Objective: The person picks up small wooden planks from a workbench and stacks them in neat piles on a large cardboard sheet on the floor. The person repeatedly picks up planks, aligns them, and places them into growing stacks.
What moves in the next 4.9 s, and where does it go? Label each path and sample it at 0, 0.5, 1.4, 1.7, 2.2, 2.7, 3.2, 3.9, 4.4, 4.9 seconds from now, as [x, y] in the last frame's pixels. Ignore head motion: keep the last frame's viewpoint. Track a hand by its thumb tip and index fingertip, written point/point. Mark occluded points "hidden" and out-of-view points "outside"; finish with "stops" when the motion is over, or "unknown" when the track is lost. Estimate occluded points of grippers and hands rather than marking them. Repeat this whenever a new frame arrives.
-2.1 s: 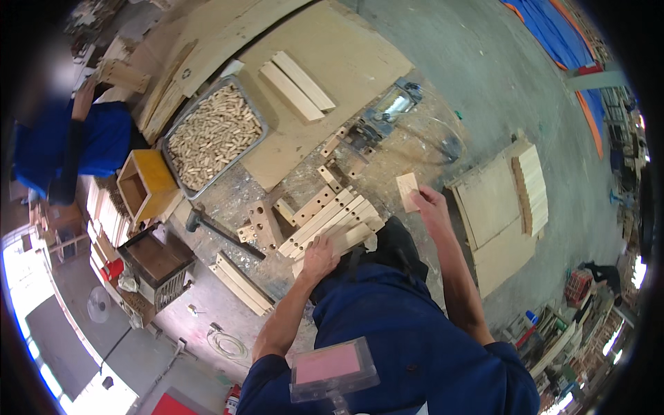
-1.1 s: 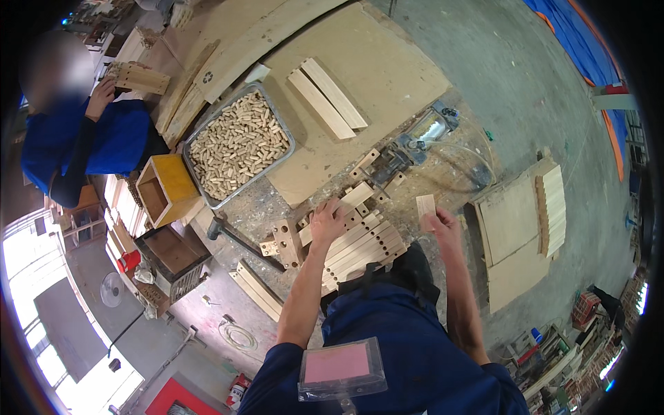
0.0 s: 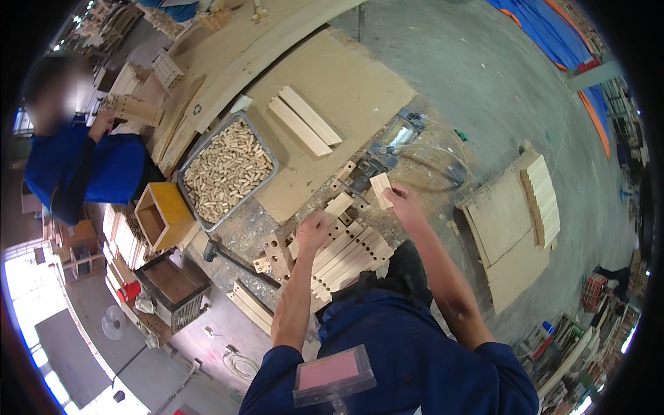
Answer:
small wooden block: [382, 191] [370, 182] [315, 109] [329, 98] [381, 184] [416, 242] [413, 237] [425, 233] [436, 243] [437, 237]
wooden plank with drilled holes: [324, 221] [322, 208] [287, 136] stops
wooden plank with drilled holes: hidden hidden hidden hidden hidden hidden hidden hidden [321, 234] [323, 219]
left hand: [325, 215]/[320, 206] [325, 199]/[319, 190] [282, 134]/[280, 134] [326, 192]/[322, 201] [326, 265]/[309, 259] [372, 276]/[373, 267] [368, 273]/[365, 268] [378, 274]/[370, 259] [352, 217]/[330, 208] [342, 213]/[333, 198]
right hand: [384, 189]/[380, 189] [374, 180]/[368, 176] [316, 104]/[318, 102] [329, 100]/[331, 98] [380, 182]/[374, 175] [408, 249]/[409, 243] [411, 235]/[407, 232] [424, 234]/[419, 229] [436, 241]/[432, 235] [435, 237]/[432, 230]

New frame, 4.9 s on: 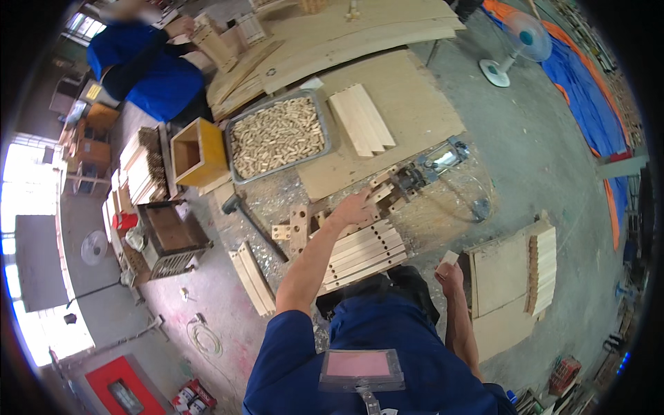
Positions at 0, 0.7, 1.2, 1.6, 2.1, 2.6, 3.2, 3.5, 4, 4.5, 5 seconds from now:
small wooden block: [448, 261] [442, 241] [435, 232] [425, 222] [419, 229] [409, 196] [410, 208] [411, 212] [411, 218] [420, 219] [417, 207]
wooden plank with drilled holes: [354, 209] [351, 210] [352, 210] [354, 207] [357, 208] [370, 201] [373, 218] [359, 222] [368, 222] [377, 232] [368, 218]
left hand: [375, 208]/[369, 193] [367, 202]/[355, 204] [367, 203]/[355, 205] [367, 202]/[355, 203] [370, 201]/[358, 202] [376, 197]/[370, 201] [377, 215]/[374, 214] [360, 214]/[353, 218] [364, 213]/[364, 211] [389, 231]/[379, 218] [388, 217]/[378, 208]
right hand: [447, 261]/[445, 254] [441, 239]/[440, 233] [435, 228]/[433, 222] [425, 220]/[421, 217] [419, 228]/[422, 225] [405, 207]/[411, 192] [407, 223]/[414, 210] [407, 220]/[415, 210] [403, 220]/[412, 214] [419, 208]/[410, 207] [433, 183]/[412, 191]

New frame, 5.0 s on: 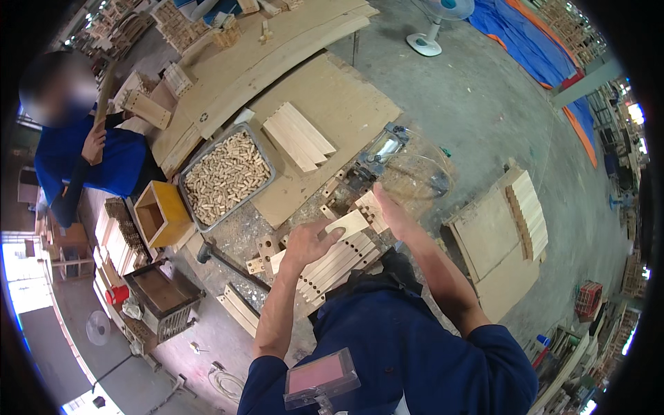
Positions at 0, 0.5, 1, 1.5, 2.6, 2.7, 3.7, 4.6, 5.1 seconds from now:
small wooden block: [371, 211] [366, 215] [405, 202] [405, 206] [412, 233] [412, 233] [408, 231] hidden hidden
wooden plank with drilled holes: [322, 240] [322, 246] [276, 165] [284, 153] [289, 142] stops
wooden plank with drilled holes: hidden hidden hidden hidden [347, 279] [346, 279] [347, 275] [358, 197] [359, 204]
left hand: [343, 231]/[334, 224] [341, 239]/[331, 229] [269, 158]/[258, 157] [274, 146]/[268, 145] [344, 286]/[336, 287] [345, 287]/[337, 287] [357, 275]/[350, 273] [347, 226]/[353, 220] [357, 207]/[348, 196]
right hand: [379, 184]/[363, 196] [371, 192]/[358, 206] [401, 192]/[397, 199] [405, 196]/[400, 202] [413, 219]/[407, 227] [412, 219]/[407, 228] [400, 223]/[397, 222] [378, 185]/[375, 185] [371, 199]/[369, 200]

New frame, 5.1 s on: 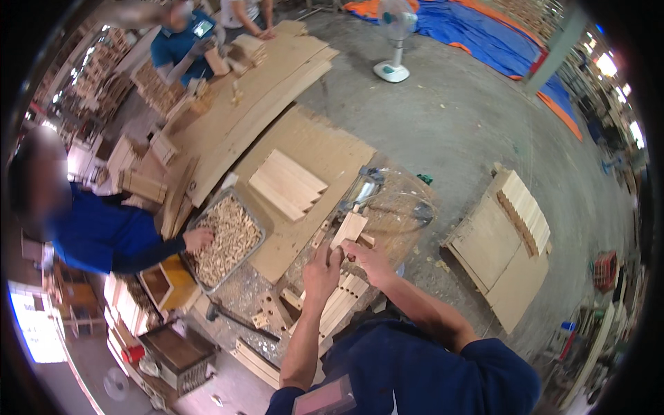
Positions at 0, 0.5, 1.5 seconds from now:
wooden plank with drilled holes: [337, 249] [310, 275] [308, 278]
left hand: [336, 252]/[327, 244] [329, 268]/[313, 254] [311, 269]/[309, 267]
right hand: [347, 243]/[346, 244] [380, 251]/[379, 250] [377, 258]/[378, 257]

